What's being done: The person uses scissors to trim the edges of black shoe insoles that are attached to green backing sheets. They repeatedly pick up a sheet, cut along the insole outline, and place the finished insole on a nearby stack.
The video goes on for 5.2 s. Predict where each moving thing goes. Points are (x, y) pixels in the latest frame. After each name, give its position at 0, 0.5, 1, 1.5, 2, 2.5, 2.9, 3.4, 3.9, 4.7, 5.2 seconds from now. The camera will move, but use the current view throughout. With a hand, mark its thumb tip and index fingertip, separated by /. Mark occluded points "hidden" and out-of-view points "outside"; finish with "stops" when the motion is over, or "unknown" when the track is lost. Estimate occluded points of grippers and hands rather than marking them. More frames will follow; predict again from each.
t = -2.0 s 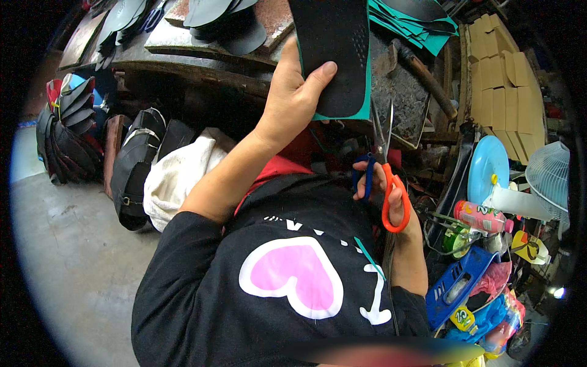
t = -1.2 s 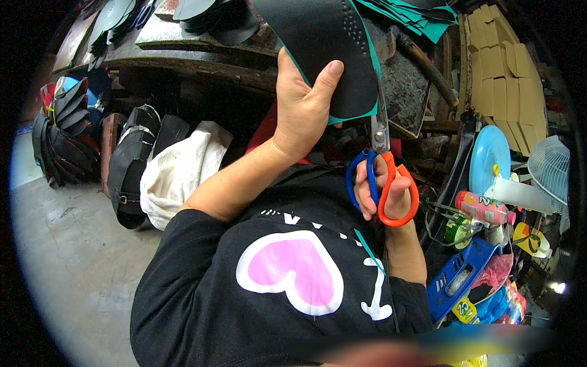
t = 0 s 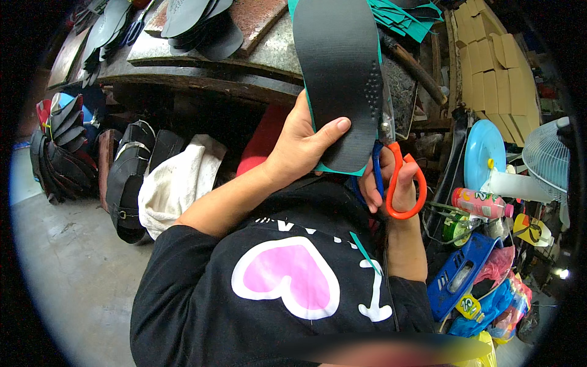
scissors with orange and blue handles: (390, 139) (377, 143) (394, 150) (390, 127) (391, 112) (386, 107) (393, 108) (393, 117) (397, 137) (367, 134) (367, 141)
black insole on green backing: (339, 73) (329, 96) (348, 115) (341, 119) (336, 112) (338, 129) (328, 130) (306, 127) (283, 132) (244, 67) (255, 64)
left hand: (347, 121)/(335, 84) (330, 75)/(312, 48) (347, 98)/(326, 65) (346, 104)/(329, 66) (334, 96)/(326, 64) (338, 80)/(334, 60) (334, 79)/(330, 60) (325, 84)/(326, 68) (305, 107)/(316, 88) (320, 89)/(316, 72) (323, 88)/(319, 76)
right hand: (426, 169)/(356, 159) (401, 168)/(354, 165) (420, 161)/(354, 129) (427, 156)/(352, 141) (427, 142)/(363, 144) (408, 120)/(349, 96) (427, 133)/(353, 129) (434, 143)/(363, 146) (439, 162)/(382, 173) (403, 164)/(342, 158) (402, 173)/(339, 164)

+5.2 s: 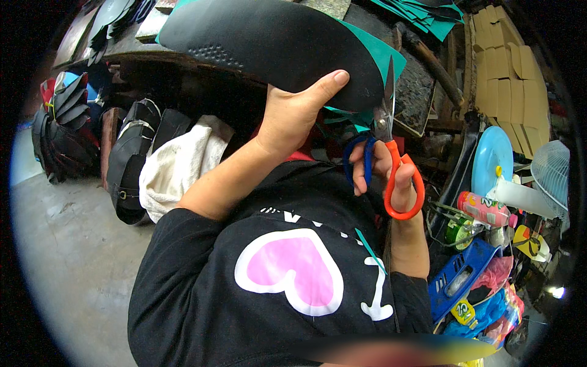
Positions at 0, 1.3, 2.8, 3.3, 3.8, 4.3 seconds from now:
scissors with orange and blue handles: (384, 135) (392, 147) (401, 149) (409, 130) (422, 114) (422, 100)
black insole on green backing: (273, 44) (333, 68) (354, 97) (364, 110) (366, 120) (361, 106)
left hand: (343, 75)/(339, 63) (352, 134)/(354, 105) (340, 183)/(353, 160) (367, 67)/(354, 34) (382, 79)/(378, 54) (390, 44)/(387, 49)
right hand: (419, 172)/(352, 156) (424, 178)/(366, 169) (419, 180)/(364, 155) (427, 154)/(371, 122) (454, 144)/(380, 105) (457, 135)/(373, 107)

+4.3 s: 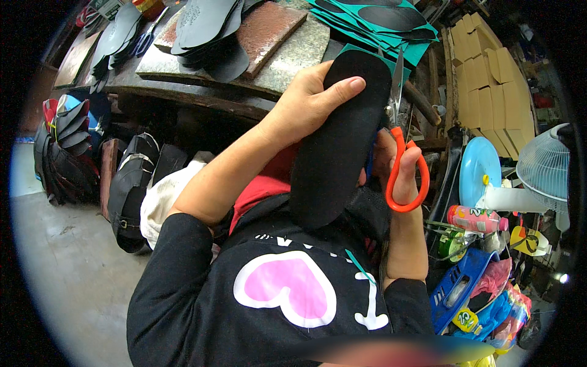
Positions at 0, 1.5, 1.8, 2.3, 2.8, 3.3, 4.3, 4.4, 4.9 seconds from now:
scissors with orange and blue handles: (394, 127) (370, 165) (370, 163) (373, 167) (371, 177) (378, 156) (371, 164) (371, 163) (368, 177)
black insole on green backing: (339, 139) (289, 157) (288, 158) (283, 159) (277, 169) (280, 207) (290, 105) (291, 106) (290, 110)
left hand: (361, 80)/(361, 84) (332, 129)/(328, 125) (332, 129)/(328, 126) (326, 134)/(323, 126) (322, 154)/(319, 148) (336, 193)/(330, 183) (327, 118)/(326, 119) (328, 121)/(327, 122) (332, 140)/(329, 138)
right hand: (427, 155)/(353, 138) (402, 181)/(351, 189) (404, 188)/(349, 182) (407, 192)/(359, 196) (405, 197)/(367, 207) (373, 194)/(355, 179) (398, 195)/(344, 178) (398, 197)/(345, 177) (379, 196)/(358, 197)

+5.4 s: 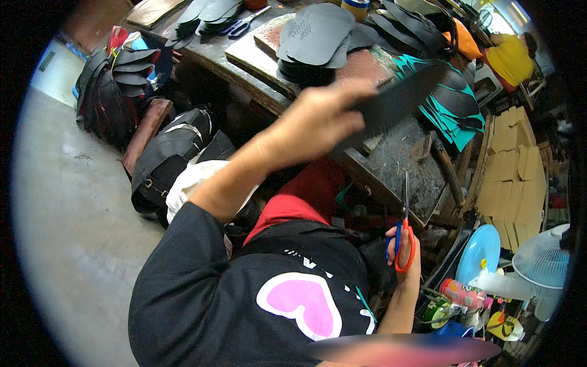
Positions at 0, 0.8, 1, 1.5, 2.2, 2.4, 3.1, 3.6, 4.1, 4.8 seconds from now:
scissors with orange and blue handles: (405, 218) (434, 86) (430, 85) (492, 185) (411, 232) (384, 240) (391, 232) (393, 235) (394, 233) (397, 222)
black insole on green backing: (393, 103) (327, 27) (331, 32) (331, 32) hidden hidden hidden hidden hidden hidden
black insole on green backing: (451, 99) (451, 99) (438, 93) (396, 126) (367, 127) (357, 120) (370, 159) (373, 169) (377, 174) (378, 183)
black insole on green backing: (449, 79) (449, 79) (449, 81) (455, 132) (413, 136) (407, 125) (420, 165) (424, 177) (418, 184) (427, 184)
left hand: (357, 123)/(367, 92) (337, 50)/(319, 20) (356, 88)/(354, 68) (398, 129)/(391, 104) (359, 145)/(353, 116) (361, 123)/(351, 103) (374, 171)/(370, 149) (374, 180)/(372, 162) (376, 189)/(376, 171) (371, 189)/(375, 185)
right hand: (404, 227)/(389, 233) (430, 102)/(447, 101) (429, 109)/(443, 101) (454, 187)/(460, 178) (384, 246)/(398, 232) (390, 262)/(370, 248) (407, 252)/(370, 249) (411, 254)/(365, 247) (416, 251)/(363, 250) (416, 242)/(369, 218)

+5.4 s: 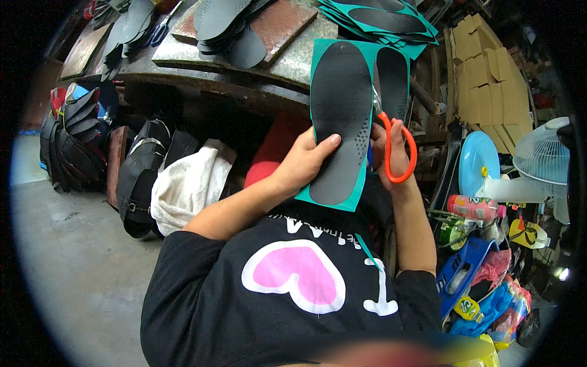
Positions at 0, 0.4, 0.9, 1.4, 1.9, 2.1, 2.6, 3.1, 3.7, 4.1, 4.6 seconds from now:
scissors with orange and blue handles: (380, 110) (379, 40) (369, 130) (364, 162) (368, 167) (369, 164) (379, 160) (380, 153) (381, 148) (388, 148) (387, 128)
black insole on green backing: (341, 124) (342, 79) (285, 53) (299, 70) (303, 73) (311, 79) (324, 90) (338, 104) (339, 116) (348, 123) (336, 102)
black insole on green backing: (393, 87) (388, 58) (370, 76) stops
left hand: (338, 133)/(346, 132) (339, 86)/(347, 82) (299, 62)/(287, 47) (311, 76)/(299, 59) (318, 82)/(304, 65) (328, 89)/(313, 71) (343, 110)/(332, 89) (351, 124)/(342, 104) (339, 90)/(321, 65) (348, 102)/(332, 75) (339, 80)/(333, 62)
right hand: (402, 120)/(354, 135) (399, 43)/(360, 64) (393, 143)/(351, 148) (395, 188)/(344, 185) (397, 193)/(350, 192) (399, 186)/(349, 184) (405, 183)/(345, 177) (410, 177)/(348, 164) (406, 167)/(356, 147) (410, 168)/(357, 139) (416, 150)/(364, 155)

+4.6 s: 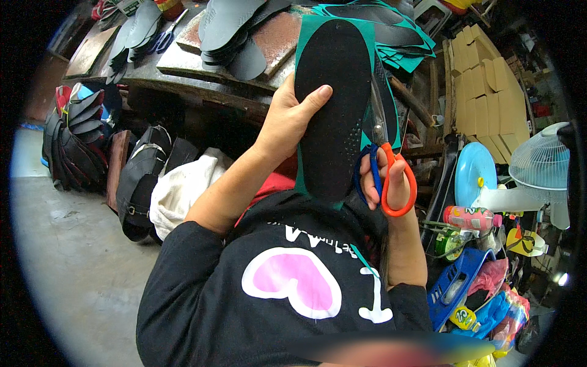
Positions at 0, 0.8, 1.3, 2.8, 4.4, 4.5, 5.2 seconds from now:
scissors with orange and blue handles: (381, 140) (392, 135) (392, 144) (374, 168) (380, 171) (380, 171) (380, 161)
black insole on green backing: (332, 115) (324, 143) (307, 160) (268, 84) (323, 101) (324, 104) (330, 116)
left hand: (334, 93)/(330, 76) (336, 120)/(336, 101) (318, 142)/(324, 119) (328, 118)/(324, 108) (338, 170)/(342, 138) (337, 172)/(342, 140) (318, 151)/(333, 96)
right hand: (408, 161)/(359, 167) (424, 158)/(363, 159) (428, 165)/(369, 171) (404, 187)/(357, 195) (406, 193)/(357, 191) (406, 193)/(357, 192) (400, 186)/(362, 188)

